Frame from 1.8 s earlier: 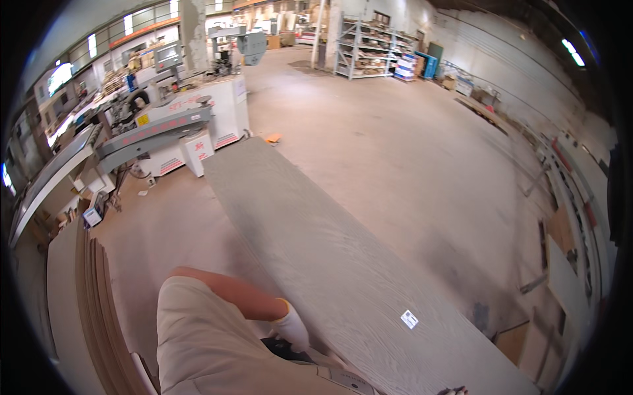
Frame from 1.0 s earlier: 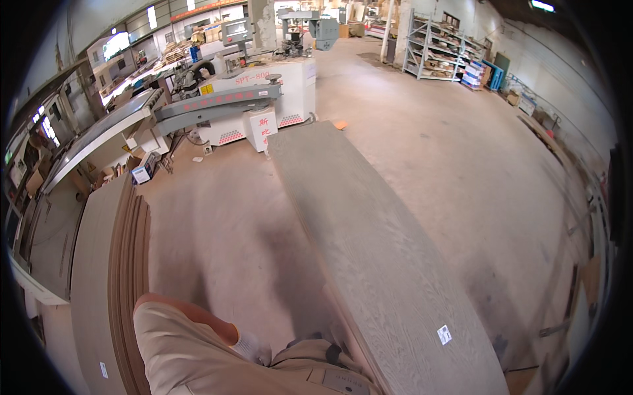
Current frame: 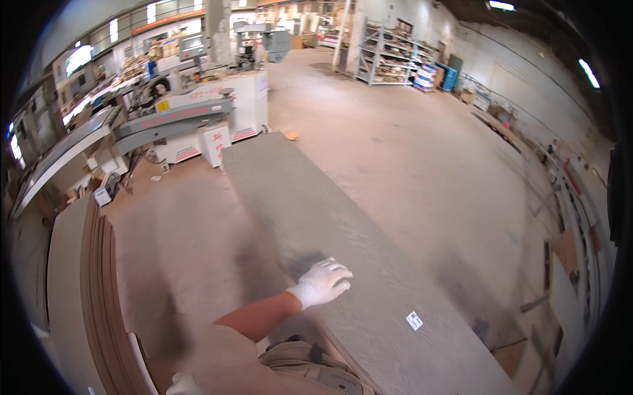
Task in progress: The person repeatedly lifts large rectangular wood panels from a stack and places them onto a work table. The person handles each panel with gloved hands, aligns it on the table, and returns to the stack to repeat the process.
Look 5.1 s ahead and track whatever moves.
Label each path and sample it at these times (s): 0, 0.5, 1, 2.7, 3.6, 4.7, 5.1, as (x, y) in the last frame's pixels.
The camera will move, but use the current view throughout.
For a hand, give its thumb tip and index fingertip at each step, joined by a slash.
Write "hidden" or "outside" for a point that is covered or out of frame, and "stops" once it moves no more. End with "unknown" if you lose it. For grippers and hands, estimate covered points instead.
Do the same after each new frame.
left hand: (344, 282)/(344, 273) (334, 274)/(332, 258) (333, 272)/(330, 256) (332, 272)/(330, 257) (331, 272)/(330, 257) (334, 267)/(330, 253) (337, 267)/(332, 253)

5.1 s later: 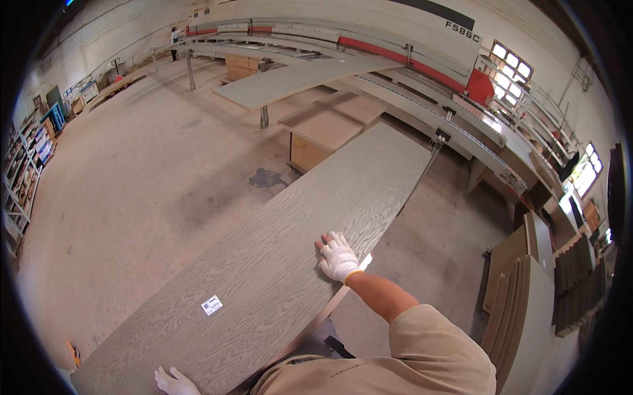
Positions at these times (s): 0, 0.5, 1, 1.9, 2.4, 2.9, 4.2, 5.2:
right hand: (322, 258)/(323, 246) (323, 259)/(321, 244) (334, 249)/(330, 239) (329, 252)/(326, 237) (329, 255)/(326, 239) (329, 255)/(327, 239) (324, 255)/(322, 246) (355, 296)/(353, 280)

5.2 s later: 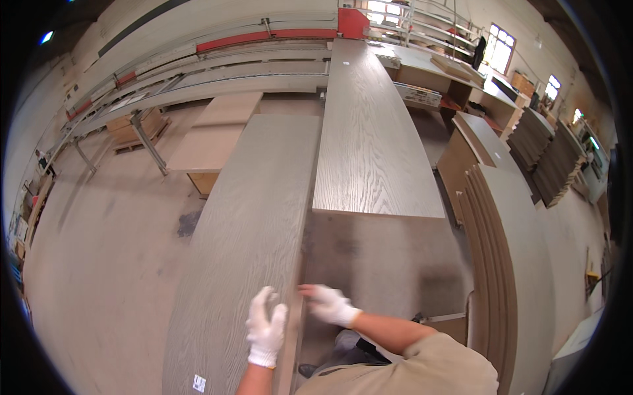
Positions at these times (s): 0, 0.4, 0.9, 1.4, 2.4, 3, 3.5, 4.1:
gray wood-grain panel with white label: (364, 126) (386, 129) (329, 132) (288, 222) (273, 242) (282, 229) (264, 259) (230, 336)
left hand: (282, 308)/(267, 290) (393, 228)/(393, 223) (272, 218)/(274, 216) (180, 392)/(188, 382) (216, 267)/(208, 270) (219, 240)/(221, 256) (164, 337)/(172, 352) outside
right hand: (313, 304)/(302, 292) (469, 201)/(455, 201) (328, 220)/(329, 217) (331, 248)/(323, 242) (361, 252)/(349, 257) (377, 168)/(370, 173) (339, 261)/(342, 260) (288, 341)/(290, 333)

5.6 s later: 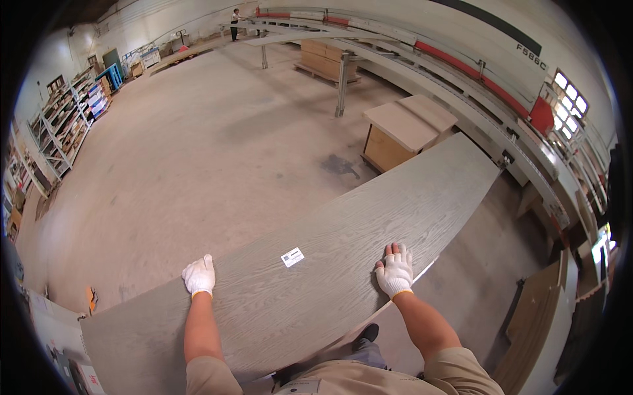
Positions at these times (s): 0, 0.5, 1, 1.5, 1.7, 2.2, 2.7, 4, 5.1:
gray wood-grain panel with white label: (316, 272) (305, 277) (301, 277) (301, 277) (302, 278) (300, 276) (353, 240) stops
left hand: (206, 256)/(204, 267) (209, 257)/(207, 270) (209, 257)/(208, 268) (208, 257)/(207, 267) (208, 257)/(207, 267) (205, 256)/(204, 267) (194, 255)/(191, 257) (189, 253)/(187, 253) (412, 153)/(409, 165)
right hand: (379, 263)/(391, 247) (383, 264)/(395, 247) (385, 262)/(395, 245) (383, 262)/(394, 245) (383, 262)/(395, 244) (380, 261)/(391, 244) (363, 262)/(376, 245) (366, 262)/(373, 251) (381, 292)/(378, 288)

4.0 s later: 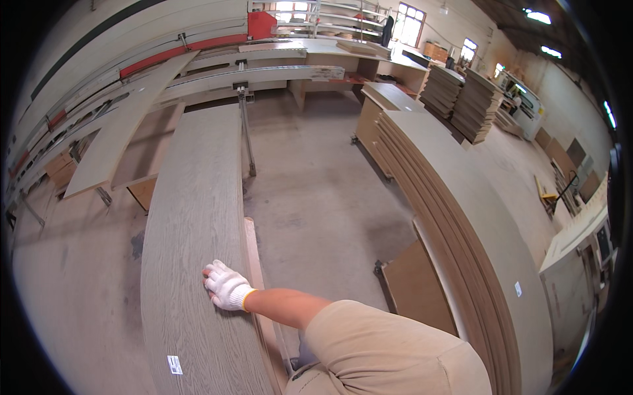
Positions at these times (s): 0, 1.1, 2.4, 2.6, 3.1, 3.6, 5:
gray-beige wood-grain panel with white label: (121, 120) (121, 120) (265, 102) (274, 102) (250, 107) (189, 178) (238, 191)
left hand: outside (147, 185)/(160, 191) (315, 136)/(322, 150) (326, 136)/(334, 150) (278, 146)/(284, 159) (183, 298)/(186, 289) (160, 241)/(160, 256)
right hand: (214, 296)/(208, 282) (246, 301)/(242, 300) (328, 287)/(327, 286) (335, 289)/(332, 289) (342, 276)/(337, 277) (288, 159)/(275, 173) (287, 172)/(283, 176)

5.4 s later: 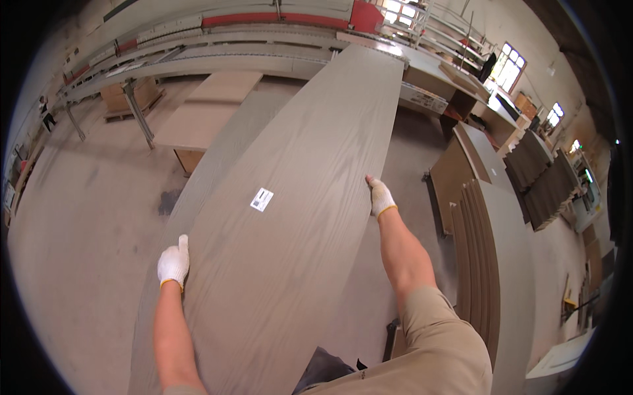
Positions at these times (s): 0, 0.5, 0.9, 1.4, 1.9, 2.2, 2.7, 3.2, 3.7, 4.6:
gray-beige wood-grain panel with white label: (289, 212) (259, 238) (217, 317) (198, 366) (194, 360) (195, 365) outside (187, 393) (191, 394) (202, 333)
left hand: (180, 236)/(177, 257) (127, 310)/(131, 326) (110, 375)/(120, 387) outside outside outside outside outside outside outside
right hand: (363, 174)/(357, 176) (320, 253)/(320, 246) (282, 322)/(284, 308) (259, 370)/(262, 364) (260, 358)/(261, 351) (288, 362)/(295, 357) (236, 328)/(227, 308) (230, 333)/(224, 311) (230, 339)/(225, 317) (220, 351)/(215, 330)

